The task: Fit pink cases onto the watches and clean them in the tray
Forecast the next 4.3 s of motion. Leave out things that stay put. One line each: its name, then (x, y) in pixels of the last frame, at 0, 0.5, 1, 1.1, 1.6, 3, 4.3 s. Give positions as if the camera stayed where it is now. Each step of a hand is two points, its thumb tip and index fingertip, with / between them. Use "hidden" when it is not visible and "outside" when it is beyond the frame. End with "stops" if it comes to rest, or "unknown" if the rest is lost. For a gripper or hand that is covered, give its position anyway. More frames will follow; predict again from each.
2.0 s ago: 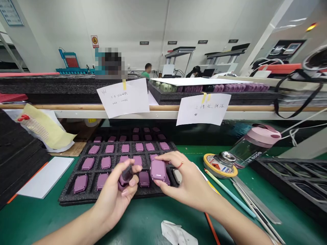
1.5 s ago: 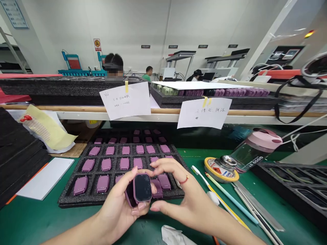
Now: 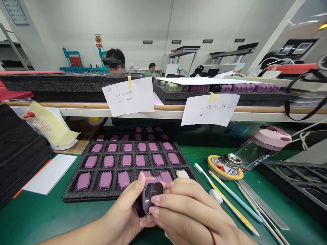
pink-cased smartwatch: (152, 195) (155, 199) (163, 177) (160, 182) hidden (161, 177) hidden
pink-cased smartwatch: (139, 206) (139, 204) (134, 174) (136, 175) (153, 192) (153, 197) (160, 181)
left hand: (148, 172)/(163, 190) (150, 169)/(164, 194) (139, 160)/(143, 166) (139, 157)/(146, 169) (152, 168)/(163, 186) (150, 174)/(161, 185) (141, 156)/(140, 162)

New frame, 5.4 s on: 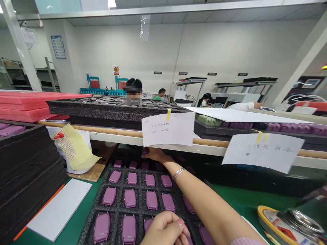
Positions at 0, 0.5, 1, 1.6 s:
pink-cased smartwatch: (146, 151) (133, 148) hidden hidden
right hand: (141, 151)/(141, 147) (128, 150)/(128, 146) (118, 165)/(118, 157) (116, 172)/(116, 163)

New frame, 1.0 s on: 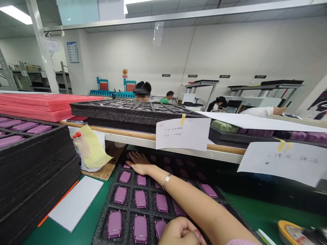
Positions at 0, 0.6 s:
left hand: (199, 236)/(198, 236) (210, 239)/outside
right hand: (128, 165)/(128, 158) (127, 172)/(127, 163)

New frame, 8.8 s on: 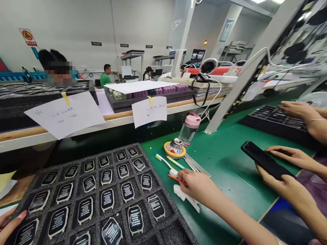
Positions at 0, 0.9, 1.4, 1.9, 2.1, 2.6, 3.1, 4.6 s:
orange stick tool: (178, 180) (138, 164) (144, 163) (149, 164) (149, 164) (147, 164) (151, 181) (163, 209)
right hand: (176, 178)/(182, 183) (128, 160)/(124, 162) (136, 161)/(135, 158) (141, 160)/(143, 158) (141, 160)/(143, 159) (141, 161)/(142, 159) (138, 175)/(139, 175) (151, 204)/(150, 204)

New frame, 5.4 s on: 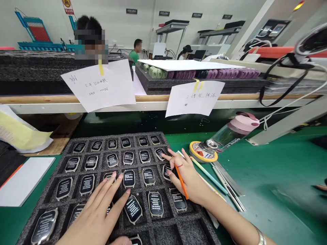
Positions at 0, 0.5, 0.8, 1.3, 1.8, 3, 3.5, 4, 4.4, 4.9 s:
orange stick tool: (181, 180) (205, 214) (207, 216) (196, 217) outside outside outside outside outside outside
right hand: (171, 170)/(173, 171) (184, 193)/(189, 196) (186, 196)/(192, 199) (181, 200)/(184, 202) outside (193, 241)/outside outside outside outside outside

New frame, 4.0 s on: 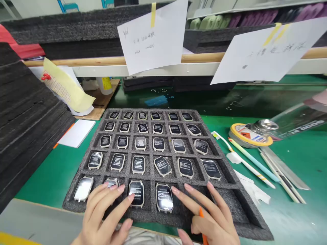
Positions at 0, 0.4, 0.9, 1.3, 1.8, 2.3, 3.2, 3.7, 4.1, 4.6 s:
orange stick tool: (203, 228) (188, 223) (133, 216) (146, 213) (138, 207) (129, 199) (151, 189) (160, 192) (169, 187) (164, 172)
left hand: (121, 209)/(131, 198) (121, 223)/(134, 216) (75, 208)/(84, 198) (72, 205)/(80, 193) (70, 206)/(77, 189) (88, 195)/(93, 164) (103, 193)/(100, 161) (120, 191)/(117, 156) (121, 192)/(119, 157) (117, 183)/(113, 147)
right hand: (185, 218)/(195, 235) (169, 208)/(175, 218) (115, 229)/(126, 226) (124, 222)/(136, 226) (126, 205)/(127, 213) (117, 193)/(119, 191) (139, 186)/(141, 187) (146, 188)/(151, 191) (156, 184)/(160, 186) (148, 157)/(151, 158)

